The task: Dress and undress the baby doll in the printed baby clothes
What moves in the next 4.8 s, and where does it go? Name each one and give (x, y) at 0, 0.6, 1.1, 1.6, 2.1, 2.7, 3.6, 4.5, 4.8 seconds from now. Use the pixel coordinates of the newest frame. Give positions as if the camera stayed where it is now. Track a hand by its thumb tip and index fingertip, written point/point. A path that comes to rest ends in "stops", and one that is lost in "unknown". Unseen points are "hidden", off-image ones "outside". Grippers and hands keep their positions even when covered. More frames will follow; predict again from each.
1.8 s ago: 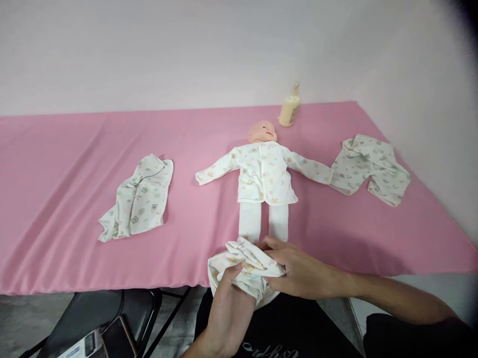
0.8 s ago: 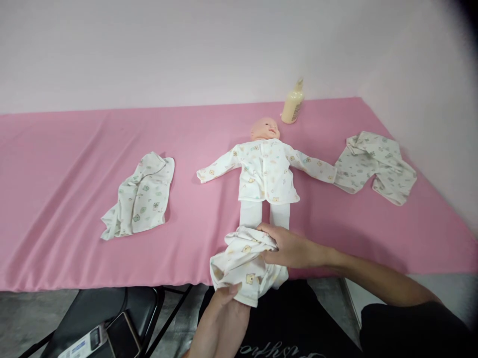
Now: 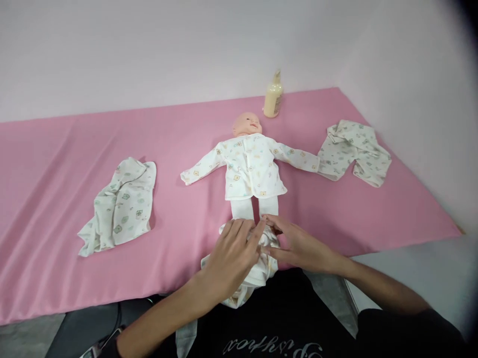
white baby pants with orange print: (254, 271) (247, 263) (244, 273) (244, 271) (261, 264) (257, 262) (266, 254) (265, 259) (265, 255)
left hand: (258, 248)/(270, 221) (248, 228)/(255, 224) (276, 254)/(272, 245) (275, 238)/(271, 234) (269, 223)/(264, 223) (271, 240)/(269, 232) (254, 230)/(265, 227) (271, 254)/(281, 248) (273, 246)/(275, 251)
right hand: (267, 252)/(258, 218) (278, 279)/(280, 271) (267, 289)/(271, 295) (266, 296)/(267, 276) (294, 253)/(292, 266) (290, 274)/(298, 289) (296, 264)/(293, 270) (294, 253)/(296, 265) (295, 254)/(299, 266)

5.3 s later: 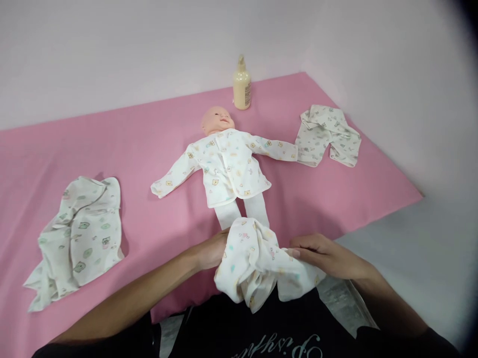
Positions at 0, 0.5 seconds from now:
right hand: (291, 252)/(309, 265) (277, 215)/(293, 228)

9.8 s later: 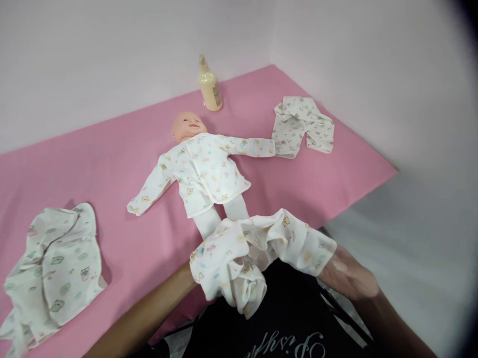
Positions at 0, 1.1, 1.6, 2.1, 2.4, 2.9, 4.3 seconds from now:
white baby pants with orange print: (250, 254) (247, 261) (247, 259) (250, 257) (248, 269) (254, 287) (245, 298)
right hand: (332, 261)/(302, 239) (294, 237)/(280, 235) (290, 232)/(279, 233) (293, 236)/(283, 226) (287, 260)/(273, 250) (273, 276)/(259, 261) (255, 287)/(247, 271)

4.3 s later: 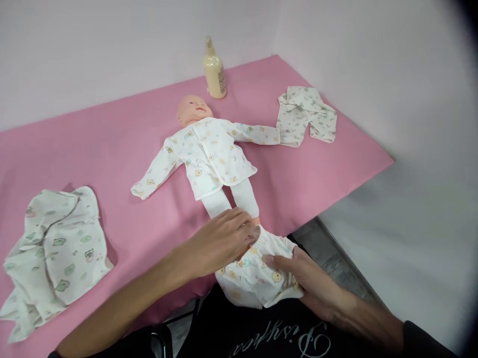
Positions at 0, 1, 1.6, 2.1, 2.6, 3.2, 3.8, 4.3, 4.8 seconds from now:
white baby pants with orange print: (258, 268) (262, 258) (272, 261) (276, 265) (273, 260) (272, 263) (269, 266) (271, 265) (272, 261)
right hand: (268, 257)/(257, 246) (283, 247)/(277, 228) (284, 244)/(273, 233) (281, 243)/(266, 239) (278, 249)/(266, 231) (275, 253)/(264, 234) (278, 258)/(268, 244) (282, 263)/(269, 248) (289, 237)/(278, 230)

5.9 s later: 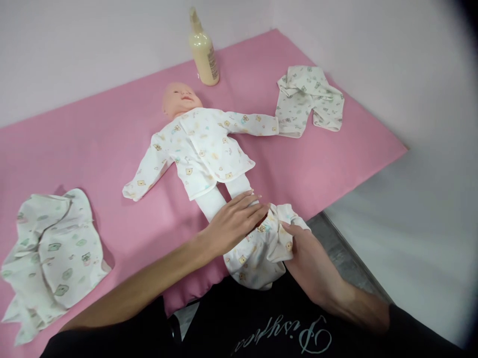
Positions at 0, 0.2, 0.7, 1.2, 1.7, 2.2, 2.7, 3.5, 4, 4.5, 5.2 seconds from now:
white baby pants with orange print: (263, 247) (264, 246) (269, 247) (266, 246) (268, 244) (259, 241) (259, 241) (256, 243) (246, 234) (248, 236) (242, 236)
left hand: (254, 220)/(269, 209) (249, 220)/(268, 207) (252, 219)/(266, 208) (248, 226)/(265, 213) (262, 235)/(261, 228) (225, 196)/(230, 199) (220, 200)/(219, 202) (209, 235)/(208, 231) (189, 208)/(188, 202) (212, 222)/(206, 206) (218, 232)/(204, 217)
right hand: (283, 222)/(270, 213) (289, 225)/(271, 211) (291, 240)/(274, 214) (280, 237)/(273, 212) (278, 240)/(269, 215) (294, 245)/(282, 224) (329, 227)/(320, 223) (264, 215)/(266, 210) (260, 207)/(258, 205) (259, 208)/(259, 205) (261, 211)/(264, 201)

